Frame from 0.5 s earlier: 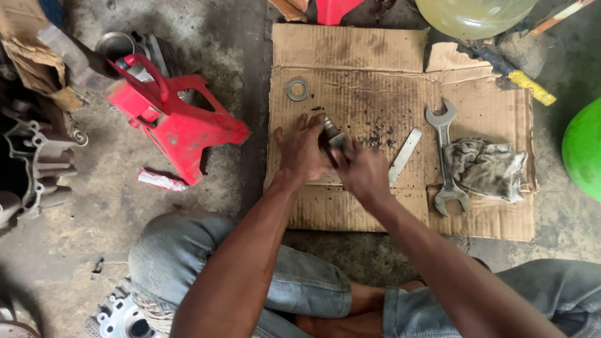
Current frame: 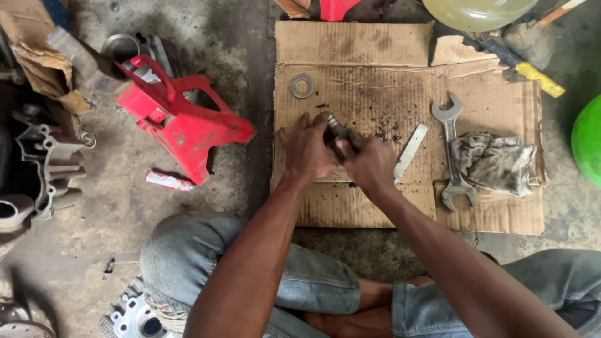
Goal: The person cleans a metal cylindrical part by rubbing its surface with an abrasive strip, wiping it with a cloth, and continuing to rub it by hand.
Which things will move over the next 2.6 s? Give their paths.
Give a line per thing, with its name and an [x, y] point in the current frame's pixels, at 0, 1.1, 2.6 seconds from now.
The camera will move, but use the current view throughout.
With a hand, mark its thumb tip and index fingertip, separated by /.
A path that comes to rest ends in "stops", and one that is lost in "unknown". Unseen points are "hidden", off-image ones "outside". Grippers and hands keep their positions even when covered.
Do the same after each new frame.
left hand: [346, 166]/[327, 113] [353, 171]/[325, 114] [349, 178]/[324, 114]

